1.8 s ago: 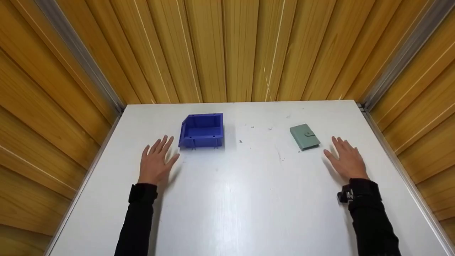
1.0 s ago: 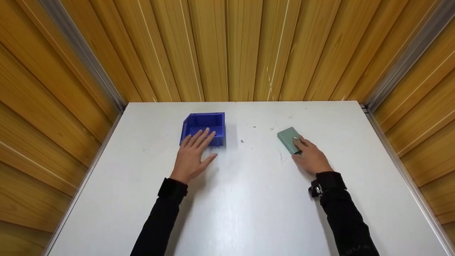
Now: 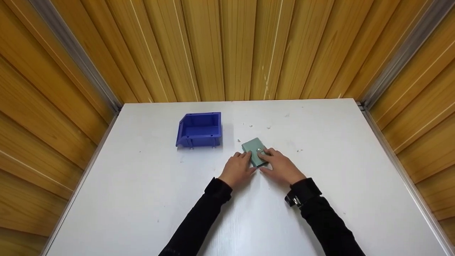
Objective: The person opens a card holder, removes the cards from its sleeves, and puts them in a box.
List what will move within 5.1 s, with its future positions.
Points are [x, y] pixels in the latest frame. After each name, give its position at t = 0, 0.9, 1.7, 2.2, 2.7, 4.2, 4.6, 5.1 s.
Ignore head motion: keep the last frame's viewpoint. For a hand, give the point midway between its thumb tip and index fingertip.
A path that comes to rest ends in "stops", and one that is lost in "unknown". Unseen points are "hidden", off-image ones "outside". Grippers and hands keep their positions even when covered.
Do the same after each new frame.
green card holder: [255, 152] [251, 154] [248, 153] [248, 152] [248, 150] [241, 160] stops
left hand: [257, 162] [250, 152] [250, 149] [249, 149] [251, 149] [236, 153] [242, 155] [245, 156]

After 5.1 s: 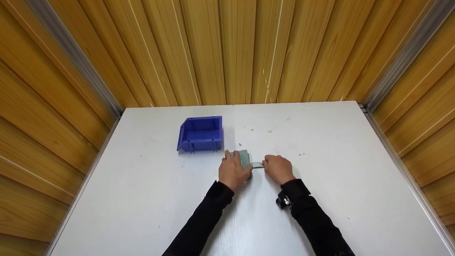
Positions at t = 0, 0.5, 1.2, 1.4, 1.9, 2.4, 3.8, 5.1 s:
green card holder: [242, 162] [240, 164] [230, 167] stops
left hand: [246, 160] [240, 156] [214, 164] [217, 167] [218, 168] [219, 168] [232, 166] [231, 166]
right hand: [269, 166] [269, 166] [268, 166] [268, 166] [268, 166] [250, 162] [245, 167] [244, 167]

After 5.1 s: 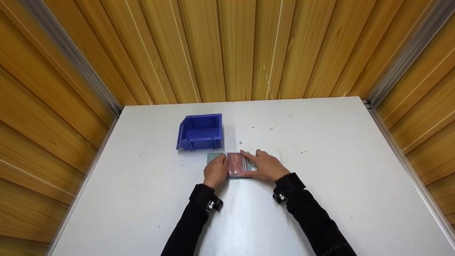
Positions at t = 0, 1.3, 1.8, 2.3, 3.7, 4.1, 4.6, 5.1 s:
red VIP card: [235, 164] [216, 167] [200, 146] [190, 132] [195, 133] [199, 133] stops
left hand: [232, 164] [212, 166] [197, 145] [187, 130] [192, 135] [191, 135] [193, 131] [214, 142]

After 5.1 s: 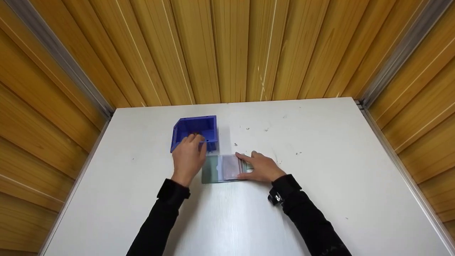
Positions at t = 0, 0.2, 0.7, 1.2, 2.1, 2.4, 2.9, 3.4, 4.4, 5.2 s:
red VIP card: hidden hidden hidden hidden [232, 166] [232, 166] [232, 166] [232, 167] [225, 167] [215, 155]
left hand: [209, 145] [217, 162] [220, 177] [220, 176] [217, 163] [214, 169] [216, 171] [228, 168] [223, 168] [213, 155]
right hand: [240, 168] [240, 168] [240, 168] [235, 177] [229, 174] [238, 170] stops

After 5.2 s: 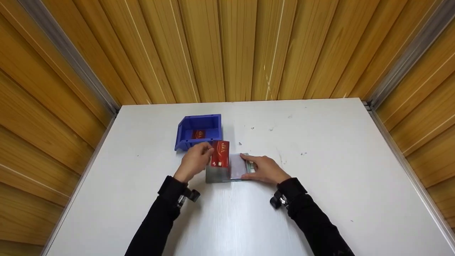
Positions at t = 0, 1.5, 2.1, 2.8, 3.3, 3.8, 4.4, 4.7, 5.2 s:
red VIP card: [220, 154] [200, 136] stops
left hand: [217, 154] [192, 133] [217, 146] [218, 175] [217, 173] [216, 153] [218, 172] stops
right hand: [244, 169] [244, 169] [244, 169] [243, 170] [245, 173] [230, 175] [238, 169] [242, 169] [245, 168]

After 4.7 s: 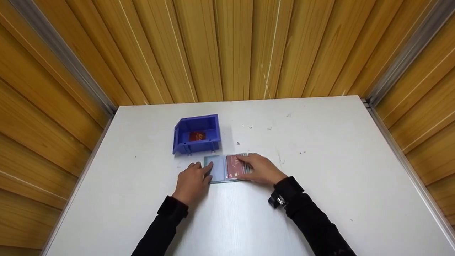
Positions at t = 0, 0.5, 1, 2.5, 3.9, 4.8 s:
red VIP card: [235, 166] [235, 166] [235, 167] [234, 167] [217, 167] [190, 131]
left hand: [216, 173] [216, 173] [230, 170] [232, 170] [215, 168] [188, 134]

